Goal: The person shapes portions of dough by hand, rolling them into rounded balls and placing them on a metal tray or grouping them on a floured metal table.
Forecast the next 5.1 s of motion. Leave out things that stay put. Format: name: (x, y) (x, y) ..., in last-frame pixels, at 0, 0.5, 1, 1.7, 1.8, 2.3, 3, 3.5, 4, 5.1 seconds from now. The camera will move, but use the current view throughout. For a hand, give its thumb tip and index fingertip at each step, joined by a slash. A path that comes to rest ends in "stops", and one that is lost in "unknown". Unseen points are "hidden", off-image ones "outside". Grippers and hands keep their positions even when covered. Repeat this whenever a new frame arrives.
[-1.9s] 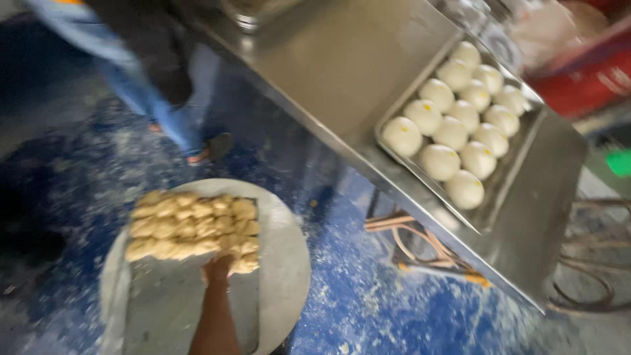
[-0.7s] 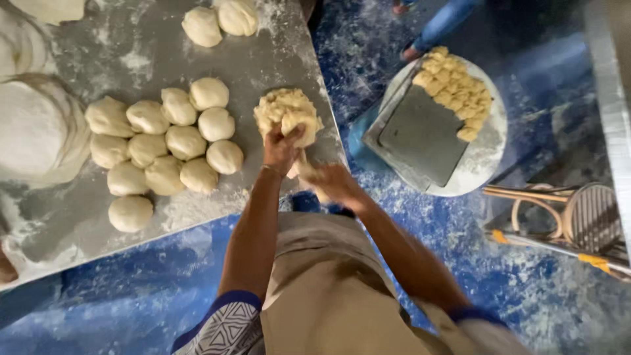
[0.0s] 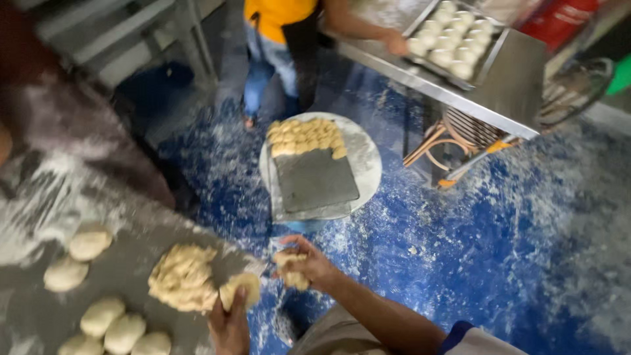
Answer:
dough portion shaped into a ball: (240, 290) (371, 276) (429, 304) (477, 315) (491, 320) (493, 316) (452, 313) (453, 353) (476, 350) outside
small lump of yellow filling: (292, 269) (399, 304) (481, 318) (481, 337) hidden hidden hidden hidden hidden hidden
left hand: (242, 290)/(238, 281) (377, 274)/(371, 270) (435, 312)/(430, 302) (482, 336)/(480, 311) (487, 344)/(486, 306) (488, 326)/(493, 291) (450, 313)/(447, 284) (459, 341)/(453, 321) (496, 340)/(472, 307) outside
right hand: (285, 265)/(282, 248) (379, 286)/(386, 291) (500, 317)/(485, 302) (484, 334)/(470, 301) (493, 328)/(482, 297) (496, 317)/(492, 297) (461, 350)/(461, 306) (475, 347)/(455, 301) outside/(469, 319) outside

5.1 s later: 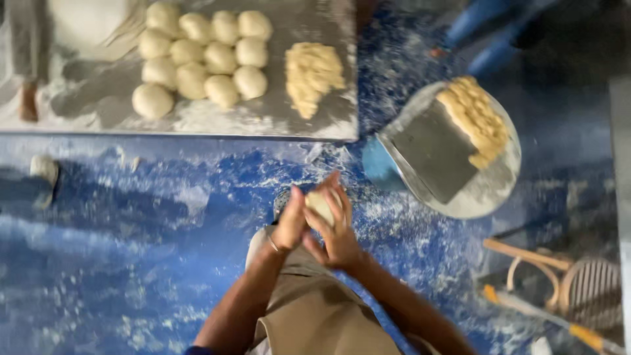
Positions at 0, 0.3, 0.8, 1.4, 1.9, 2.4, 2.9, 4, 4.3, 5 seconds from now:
dough portion shaped into a ball: (320, 207) (200, 146) (174, 113) (186, 132) stops
dough portion shaped into a ball: (479, 161) (479, 161) (479, 161) (479, 161) (479, 161) (479, 161) (485, 176) (569, 157) (534, 146) (527, 168)
small lump of yellow filling: hidden hidden hidden hidden (326, 109) (441, 225) (510, 255) (473, 209) (451, 226) (455, 196)
left hand: (293, 187)/(334, 175) (180, 146)/(158, 130) (191, 128)/(167, 95) (329, 108)/(316, 68) (314, 107)/(318, 93) (329, 130)/(323, 118) (447, 186)/(439, 173) (495, 170)/(484, 169) (461, 163)/(463, 167) (449, 204)/(466, 188)
right hand: (303, 234)/(307, 204) (204, 169)/(200, 147) (289, 151)/(295, 141) (318, 95)/(322, 90) (318, 110)/(322, 114) (464, 225)/(451, 217) (521, 256)/(514, 247) (468, 189)/(466, 197) (469, 209)/(458, 206) (464, 216)/(497, 196)

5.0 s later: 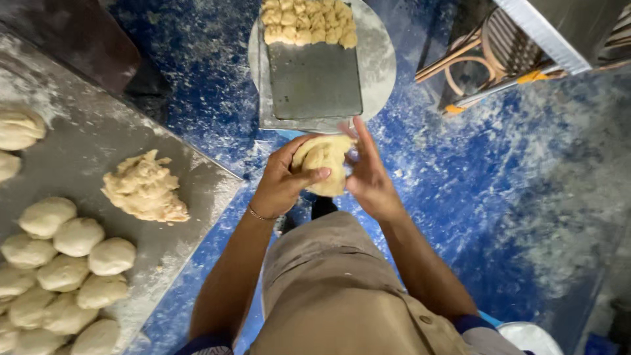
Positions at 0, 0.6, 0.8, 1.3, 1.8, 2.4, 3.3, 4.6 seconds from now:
dough portion shaped into a ball: (321, 163) (321, 159) (339, 158) (328, 181) (349, 196) (351, 165) (359, 165) (259, 207)
left hand: (327, 172)/(326, 138) (320, 158)/(322, 130) (338, 188)/(331, 126) (334, 170)/(314, 154) (343, 166)/(330, 149) (330, 143)/(309, 124) (363, 138)/(329, 104) (235, 185)/(208, 161)
right hand: (343, 183)/(351, 127) (333, 180)/(331, 140) (341, 157)/(338, 127) (337, 170)/(325, 130) (344, 155)/(338, 142) (343, 168)/(323, 123) (344, 170)/(334, 123) (279, 168)/(250, 155)

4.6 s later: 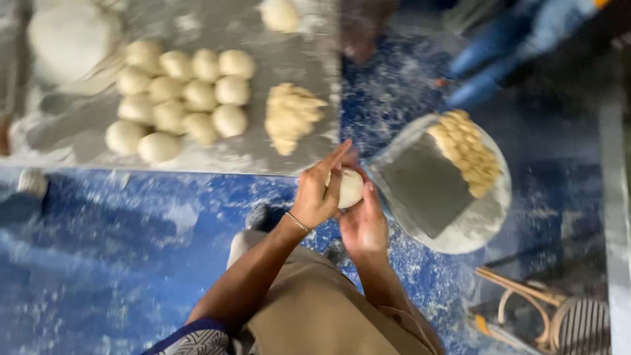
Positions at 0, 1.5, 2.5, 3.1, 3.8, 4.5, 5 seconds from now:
dough portion shaped into a ball: (345, 187) (141, 168) (193, 176) (200, 171) (206, 183) (188, 186) (205, 178)
left hand: (340, 165)/(344, 138) (148, 182)/(133, 151) (180, 160)/(171, 139) (205, 208)/(181, 122) (197, 183)/(201, 154) (154, 142)/(176, 114) (183, 134)/(206, 114)
right hand: (370, 186)/(358, 164) (275, 156)/(280, 151) (229, 191)/(232, 167) (237, 185)/(225, 161) (231, 210)/(241, 181) (212, 208)/(242, 158) (225, 192)/(235, 159)

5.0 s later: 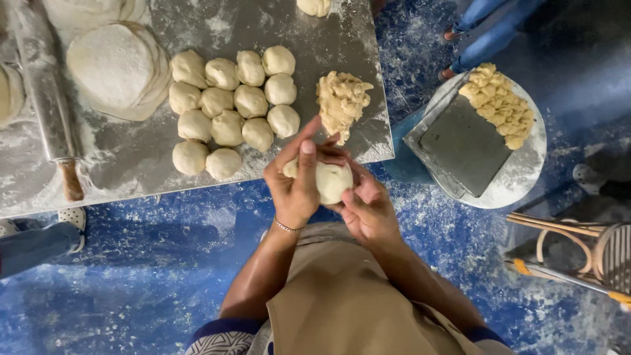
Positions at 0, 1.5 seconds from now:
dough portion shaped into a ball: (325, 180) (249, 172)
left hand: (313, 141)/(319, 116) (262, 172)/(241, 150)
right hand: (348, 192)/(337, 156) (323, 102)/(348, 82)

